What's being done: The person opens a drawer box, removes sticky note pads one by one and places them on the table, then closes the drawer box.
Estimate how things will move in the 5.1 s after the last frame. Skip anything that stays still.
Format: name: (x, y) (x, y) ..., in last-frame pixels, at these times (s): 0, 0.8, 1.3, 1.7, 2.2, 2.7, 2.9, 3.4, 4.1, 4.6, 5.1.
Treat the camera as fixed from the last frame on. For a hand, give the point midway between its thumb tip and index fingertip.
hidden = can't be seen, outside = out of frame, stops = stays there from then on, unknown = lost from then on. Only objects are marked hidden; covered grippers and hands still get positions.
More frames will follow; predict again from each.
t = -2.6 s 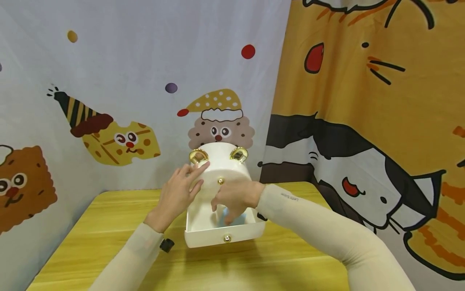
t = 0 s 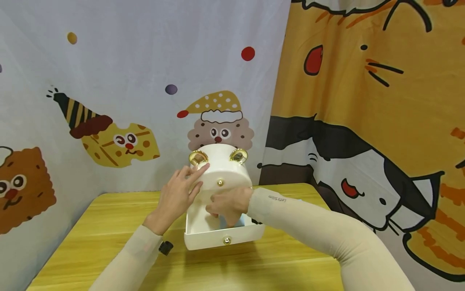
blue sticky note pad: (230, 221) (226, 220) (224, 217) (223, 214) (225, 211) (227, 210) (228, 209) (231, 207) (235, 205) (238, 205) (243, 201)
right hand: (225, 223) (220, 227) (221, 225) (221, 222) (221, 218) (222, 217) (223, 216) (226, 212) (227, 211) (230, 210) (234, 205)

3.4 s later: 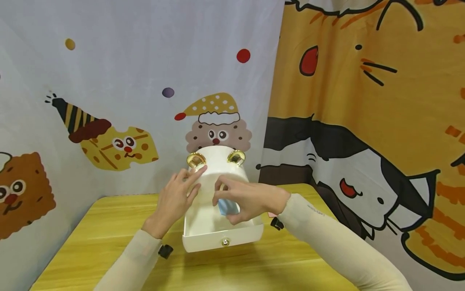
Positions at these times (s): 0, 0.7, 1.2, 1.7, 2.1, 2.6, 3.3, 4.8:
blue sticky note pad: (228, 208) (232, 206) (235, 206) (240, 202) (246, 198) (256, 196) (269, 197) (278, 211)
right hand: (223, 213) (224, 212) (227, 211) (231, 206) (238, 203) (250, 200) (262, 200) (272, 215)

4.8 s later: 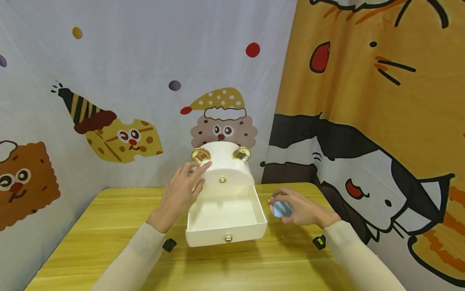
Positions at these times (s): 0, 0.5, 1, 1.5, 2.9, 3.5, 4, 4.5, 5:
blue sticky note pad: (282, 209) (282, 214) (284, 218) (284, 223) (286, 227) stops
right hand: (276, 214) (277, 219) (278, 223) (280, 228) (280, 234) (281, 234) (281, 234) (280, 232) (280, 228)

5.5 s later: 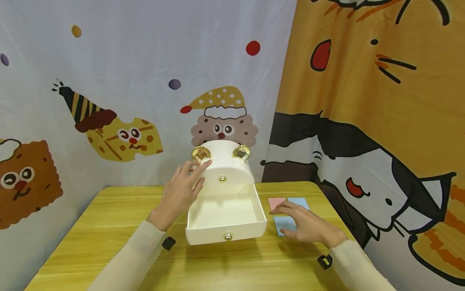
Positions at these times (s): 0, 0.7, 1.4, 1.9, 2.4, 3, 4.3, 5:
right hand: (276, 223) (275, 221) (265, 227) (252, 234) (240, 240) (232, 243) (228, 243) (227, 238)

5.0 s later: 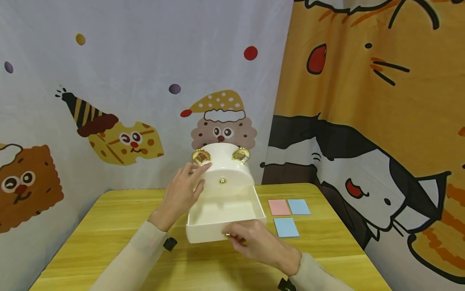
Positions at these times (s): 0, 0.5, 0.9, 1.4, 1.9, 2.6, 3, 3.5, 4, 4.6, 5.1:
white rectangular drawer with gold knob: (226, 222) (225, 216) (224, 211) (224, 205) (223, 200) (223, 196) stops
right hand: (227, 239) (226, 229) (226, 223) (223, 214) (222, 206) (222, 200) (222, 201) (222, 206) (222, 212) stops

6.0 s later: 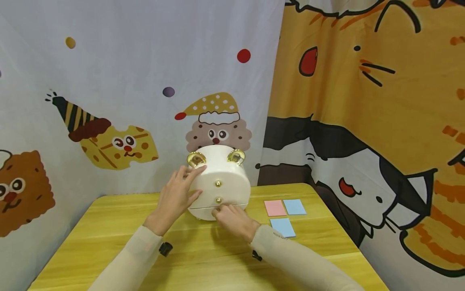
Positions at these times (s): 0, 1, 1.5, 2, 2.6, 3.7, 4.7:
white rounded drawer with gold knob: (217, 214) (218, 217) (219, 221) (220, 225) (221, 228) (221, 233) (220, 236)
right hand: (219, 217) (220, 225) (222, 233) (223, 239) (226, 247) (229, 256) (228, 261)

